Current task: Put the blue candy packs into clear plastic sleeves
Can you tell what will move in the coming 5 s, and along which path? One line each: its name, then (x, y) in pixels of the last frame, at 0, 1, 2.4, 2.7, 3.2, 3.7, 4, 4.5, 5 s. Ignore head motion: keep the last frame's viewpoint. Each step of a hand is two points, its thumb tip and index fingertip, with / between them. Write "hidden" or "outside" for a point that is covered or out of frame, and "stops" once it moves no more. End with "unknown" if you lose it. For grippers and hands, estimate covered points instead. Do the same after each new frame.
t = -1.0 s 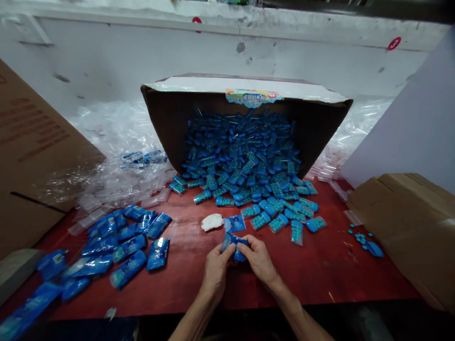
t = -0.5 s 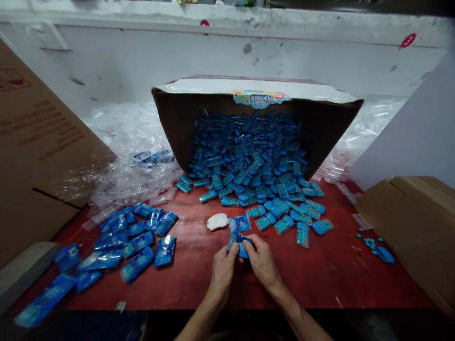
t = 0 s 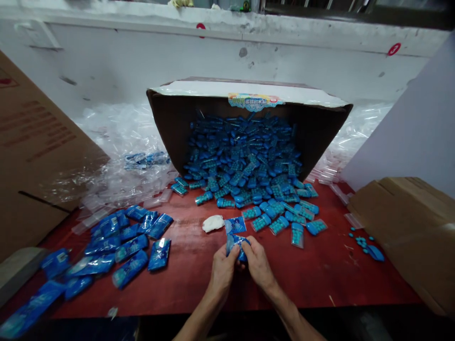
blue printed plastic sleeve: (237, 247) (240, 258) (210, 248) (239, 243) (240, 242) (232, 250) (227, 248) (226, 248) (230, 245)
blue candy pack: (261, 223) (261, 223) (261, 223) (261, 223) (261, 223) (257, 220) (254, 228) (247, 251) (239, 250)
left hand: (239, 245)/(240, 253) (236, 248)/(237, 258) (209, 242)/(212, 248) (218, 233)/(219, 224) (238, 243)/(240, 243) (227, 243)/(228, 252) (223, 243)/(224, 252) (222, 242)/(224, 252) (230, 244)/(233, 247)
right hand: (242, 242)/(244, 251) (240, 252)/(240, 253) (221, 230)/(221, 227) (241, 237)/(238, 244) (244, 239)/(243, 245) (266, 224)/(260, 220) (254, 236)/(254, 227) (251, 261)/(247, 249) (244, 263)/(239, 247)

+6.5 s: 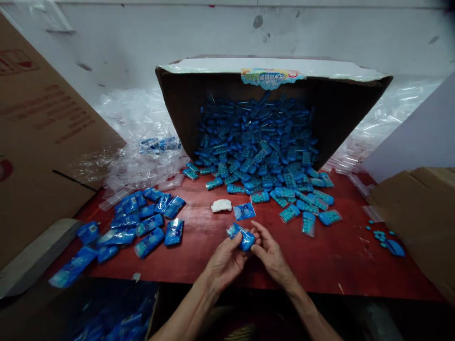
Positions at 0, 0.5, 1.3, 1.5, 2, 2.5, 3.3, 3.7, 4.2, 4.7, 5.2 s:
blue printed plastic sleeve: (241, 237) (241, 239) (223, 237) (178, 224) (187, 201) stops
blue candy pack: (242, 238) (242, 240) (224, 238) (178, 224) (187, 201) stops
blue printed plastic sleeve: hidden hidden hidden hidden (241, 211) (238, 216) (246, 228) (246, 230) (243, 231) stops
blue candy pack: (289, 213) (289, 213) (289, 213) (289, 213) (289, 213) (289, 213) (289, 213) (289, 213) (270, 216) (263, 235) (261, 241)
left hand: (242, 234)/(250, 231) (243, 234)/(254, 235) (223, 236)/(229, 237) (166, 229)/(184, 225) (234, 229)/(234, 229) (241, 221)/(240, 221) (248, 227)/(248, 230) (243, 228)/(242, 235) (238, 229)/(241, 237) stops
right hand: (252, 245)/(251, 223) (251, 248)/(252, 225) (244, 250)/(241, 231) (249, 227)/(244, 217) (250, 212)/(248, 215) (250, 220)/(248, 223) (253, 225)/(253, 235) (274, 220)/(271, 217) (272, 223)/(270, 215) (267, 243)/(263, 233) (267, 250)/(262, 236)

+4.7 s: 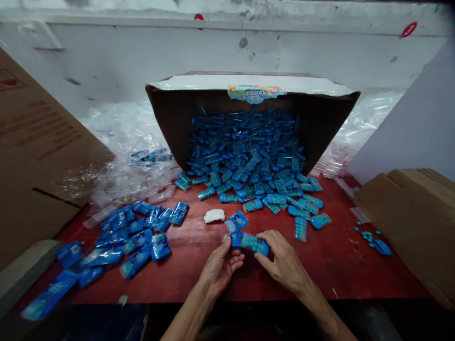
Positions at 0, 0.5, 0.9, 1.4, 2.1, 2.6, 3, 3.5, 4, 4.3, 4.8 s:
blue printed plastic sleeve: (235, 240) (234, 242) (232, 240) (231, 238) (229, 238) (230, 242) (236, 243) (240, 249) (246, 253) (245, 252) (189, 237)
blue candy pack: (255, 244) (254, 250) (253, 249) (253, 248) (252, 249) (254, 250) (249, 251) (244, 253) (247, 255) (247, 254) (189, 236)
left hand: (231, 239)/(235, 246) (230, 239)/(234, 246) (228, 237)/(232, 243) (227, 236)/(231, 239) (226, 236)/(229, 238) (228, 238)/(230, 240) (234, 240)/(235, 240) (238, 251)/(244, 245) (245, 253)/(253, 246) (245, 253)/(254, 248) (178, 239)/(192, 234)
right hand: (261, 253)/(257, 242) (261, 260)/(255, 245) (260, 258)/(255, 241) (259, 257)/(253, 242) (259, 258)/(252, 244) (260, 258)/(253, 243) (256, 261)/(251, 246) (254, 261)/(250, 236) (258, 271)/(248, 236) (254, 269)/(251, 235) (250, 249)/(245, 235)

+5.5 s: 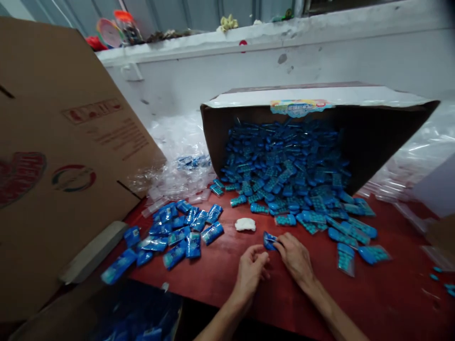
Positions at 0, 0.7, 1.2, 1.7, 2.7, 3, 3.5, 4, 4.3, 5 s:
blue printed plastic sleeve: (269, 241) (266, 244) (273, 234) (270, 235) (271, 245) (273, 248) (274, 255) stops
blue candy pack: (346, 259) (346, 259) (346, 259) (346, 259) (346, 259) (346, 259) (346, 259) (324, 248) (313, 261) (309, 260)
stack of flat blue sleeves: (270, 244) (270, 244) (280, 230) (277, 228) (277, 239) stops
left hand: (266, 251)/(263, 248) (269, 242)/(267, 247) (275, 252)/(271, 245) (269, 242)/(265, 248) (274, 247)/(270, 254) (276, 249)/(274, 253) (275, 250)/(275, 257) (265, 248)/(264, 258) (265, 253)/(265, 257) (265, 251)/(265, 258)
right hand: (276, 242)/(276, 246) (278, 238)/(276, 245) (287, 229)/(285, 237) (282, 226)/(283, 239) (284, 243)/(285, 253) (283, 247)/(285, 258) (286, 247)/(286, 262) (318, 250)/(326, 236) (310, 246)/(311, 247) (313, 252)/(308, 246)

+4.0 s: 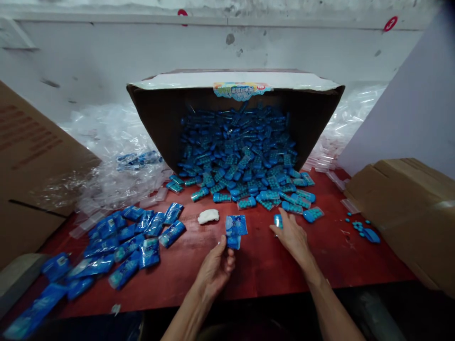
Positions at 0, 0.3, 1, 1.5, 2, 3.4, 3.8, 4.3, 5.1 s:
blue printed plastic sleeve: (232, 242) (232, 241) (233, 242) (247, 251) (246, 252) (232, 244) (236, 248) (231, 247) (239, 251)
blue candy pack: (279, 222) (270, 236) (266, 236) (272, 233) (272, 233) (257, 248) (254, 253) (241, 253) (241, 254)
left hand: (227, 236)/(226, 246) (228, 240)/(227, 244) (227, 240)/(227, 245) (239, 244)/(242, 248) (236, 246)/(239, 256) (225, 241)/(229, 243) (226, 242)/(229, 245) (234, 248)/(237, 244) (240, 253)/(247, 249)
right hand: (274, 224)/(280, 211) (267, 223)/(268, 224) (269, 228)/(266, 223) (250, 237)/(248, 227) (250, 234)/(246, 227) (259, 251)/(256, 244) (255, 257)/(253, 246) (249, 261)/(239, 246) (250, 268)/(240, 235)

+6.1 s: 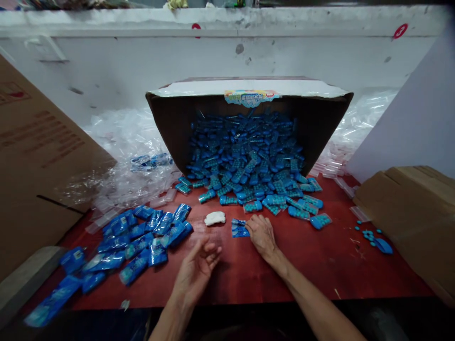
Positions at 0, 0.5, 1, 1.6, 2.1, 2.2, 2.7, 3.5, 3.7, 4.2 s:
blue printed plastic sleeve: (240, 226) (238, 230) (238, 233) (241, 243) (239, 248) (239, 248) (236, 246) (243, 252) stops
blue candy pack: (321, 221) (321, 221) (321, 221) (321, 221) (319, 219) (314, 222) (294, 233) stops
blue candy pack: (299, 213) (299, 213) (299, 213) (299, 213) (299, 213) (296, 214) (278, 226) stops
left hand: (204, 243)/(207, 240) (236, 235)/(232, 232) (239, 241)/(238, 241) (245, 242)/(246, 246) (237, 246)/(236, 253) (237, 246)/(235, 254) (233, 245)/(235, 251) (242, 252)/(243, 258) (244, 252)/(245, 258) (240, 253)/(241, 256)
right hand: (247, 224)/(246, 229) (248, 231)/(245, 233) (241, 237)/(241, 244) (248, 239)/(246, 249) (319, 222)/(322, 212) (309, 226)/(315, 217) (292, 235)/(287, 224) (261, 247)/(253, 250) (260, 249)/(254, 250) (260, 249)/(254, 233)

